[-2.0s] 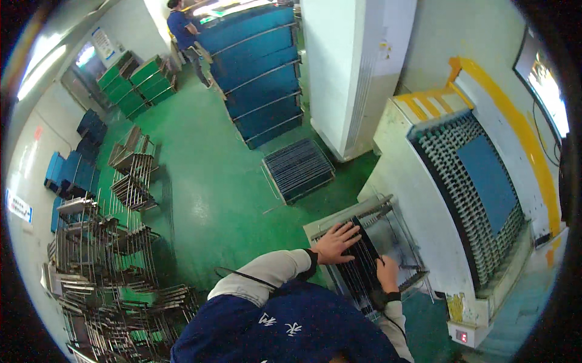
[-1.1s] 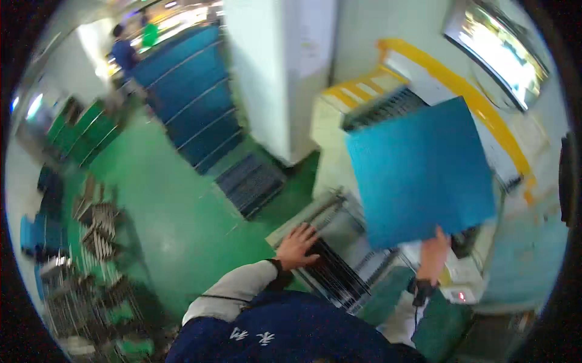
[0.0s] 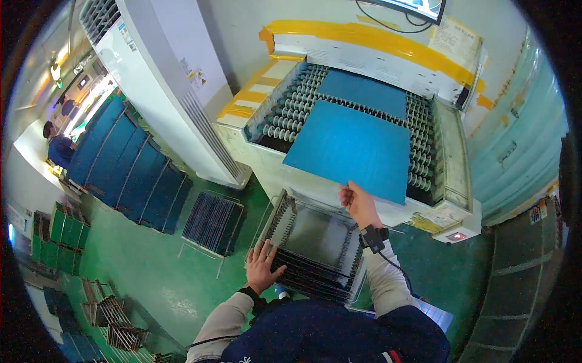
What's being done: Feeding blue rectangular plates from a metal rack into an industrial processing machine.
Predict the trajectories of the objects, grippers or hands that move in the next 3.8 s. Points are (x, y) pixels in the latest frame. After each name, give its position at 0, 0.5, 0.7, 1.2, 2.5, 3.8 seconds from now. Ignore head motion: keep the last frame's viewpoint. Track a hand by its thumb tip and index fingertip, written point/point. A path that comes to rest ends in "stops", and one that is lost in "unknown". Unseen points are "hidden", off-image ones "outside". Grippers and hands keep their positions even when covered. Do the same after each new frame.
blue rectangular plate: (352, 151) (349, 142) (374, 92) stops
blue rectangular plate: hidden hidden hidden hidden (293, 246) (349, 175)
right hand: (351, 181)/(342, 188) (351, 174)/(342, 180) (333, 197)/(327, 205) (317, 254)/(321, 253) (325, 241)/(334, 240) (339, 216)/(337, 218)

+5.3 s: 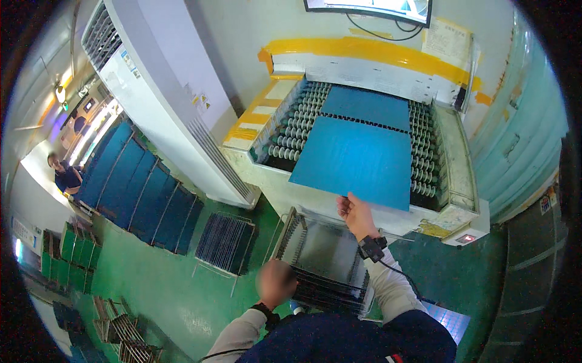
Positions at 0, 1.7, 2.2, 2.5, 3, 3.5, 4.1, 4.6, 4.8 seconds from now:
blue rectangular plate: (356, 161) (366, 111) stops
blue rectangular plate: hidden (307, 275) (302, 278) (308, 240) (336, 191) (353, 188) (353, 179) (351, 170) (352, 168)
right hand: (351, 193)/(344, 197) (315, 272)/(320, 272) (316, 265)/(323, 265) (350, 235)/(358, 241) (354, 230)/(351, 229) (357, 226)/(357, 226) (356, 215)/(353, 217) (356, 204)/(353, 205) (358, 199)/(354, 201)

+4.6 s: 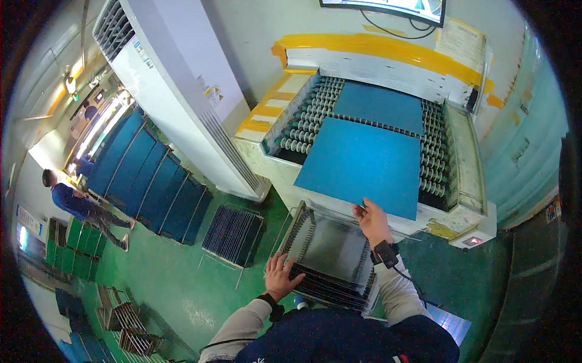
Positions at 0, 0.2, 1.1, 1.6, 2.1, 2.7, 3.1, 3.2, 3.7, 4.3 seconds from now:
blue rectangular plate: (362, 165) (363, 163) (366, 109) stops
blue plate with pale shiny back: hidden hidden hidden (311, 267) (306, 264) (329, 220) (351, 195) (361, 195) (452, 137) (349, 190)
right hand: (366, 200)/(363, 201) (368, 196)/(363, 197) (317, 272)/(322, 268) (320, 267)/(329, 267) (327, 268)/(332, 266) (371, 228)/(370, 225) (395, 214)/(394, 210) (400, 213)/(395, 209) (446, 202)/(455, 194) (367, 228)/(358, 203)

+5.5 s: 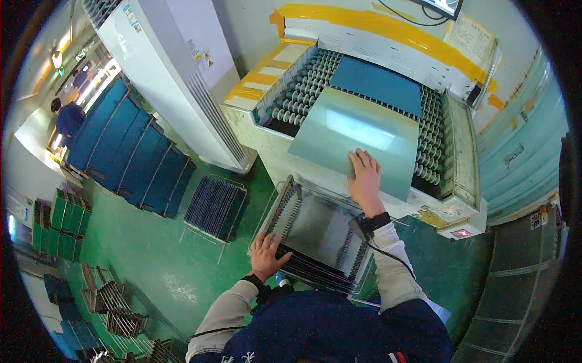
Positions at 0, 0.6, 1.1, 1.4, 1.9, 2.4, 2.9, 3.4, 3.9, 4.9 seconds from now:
blue plate with pale shiny back: (358, 141) (365, 134) (369, 130) (372, 125) (377, 115) (401, 101) stops
blue rectangular plate: hidden hidden hidden hidden hidden hidden hidden (301, 251) (300, 254) (346, 160)
right hand: (353, 176)/(352, 153) (357, 171)/(358, 147) (351, 167)/(361, 142) (350, 168)/(360, 146) (355, 151)/(366, 133) (312, 218)/(316, 202) (302, 256)/(308, 255) (305, 254)/(313, 253) (306, 259)/(311, 257) (362, 207)/(361, 205)

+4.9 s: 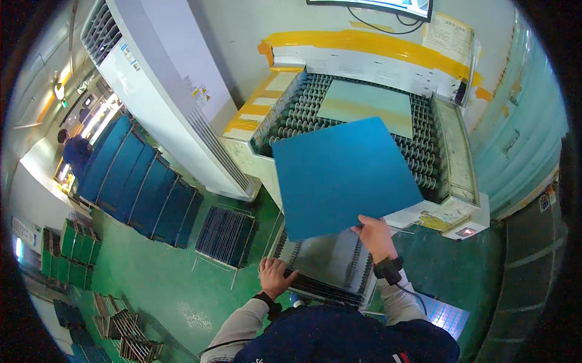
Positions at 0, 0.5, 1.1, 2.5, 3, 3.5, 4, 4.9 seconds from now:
blue rectangular plate: (341, 178) (356, 169) (352, 159) (365, 100) stops
blue rectangular plate: hidden hidden hidden hidden hidden (294, 272) (292, 273) (331, 196)
left hand: (297, 272)/(286, 265) (297, 273)/(286, 266) (297, 273)/(287, 263) (298, 274)/(285, 256) (298, 274)/(284, 254) (278, 271)/(263, 260) (284, 269)/(276, 265) (284, 270)/(278, 264)
right hand: (362, 220)/(361, 219) (356, 205)/(355, 207) (348, 191)/(343, 194) (333, 219)/(330, 225) (315, 282)/(319, 278) (319, 276)/(325, 276) (323, 279)/(327, 278) (390, 233)/(388, 235)

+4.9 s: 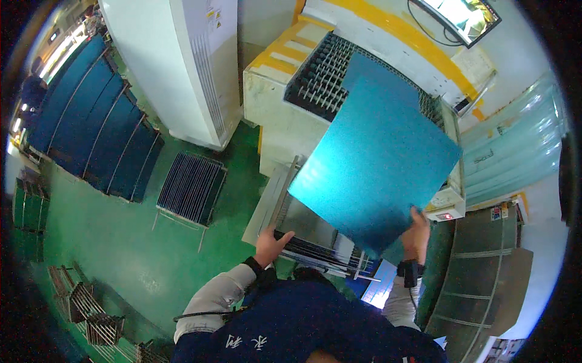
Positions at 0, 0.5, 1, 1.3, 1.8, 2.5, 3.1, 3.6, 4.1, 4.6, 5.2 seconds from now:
blue rectangular plate: (375, 165) (385, 158) (395, 147) (404, 143) (404, 136) (400, 129) (395, 121) stops
blue rectangular plate: hidden hidden hidden hidden hidden hidden hidden (307, 242) (311, 235) (382, 165) (368, 160)
left hand: (292, 234)/(279, 227) (289, 235)/(276, 230) (279, 234)/(262, 226) (279, 235)/(260, 224) (271, 235)/(259, 232) (269, 235)/(263, 233) (272, 233)/(263, 229) (277, 233)/(267, 228) (277, 230)/(268, 227) (280, 230)/(275, 227) (277, 229)/(268, 228)
right hand: (414, 206)/(411, 207) (389, 197)/(384, 196) (374, 179)/(361, 185) (376, 171)/(361, 176) (375, 163)/(361, 167) (376, 154)/(364, 158) (319, 246)/(315, 240) (321, 246)/(322, 245) (335, 237)/(341, 240) (418, 201)/(416, 198) (381, 196)/(377, 200)

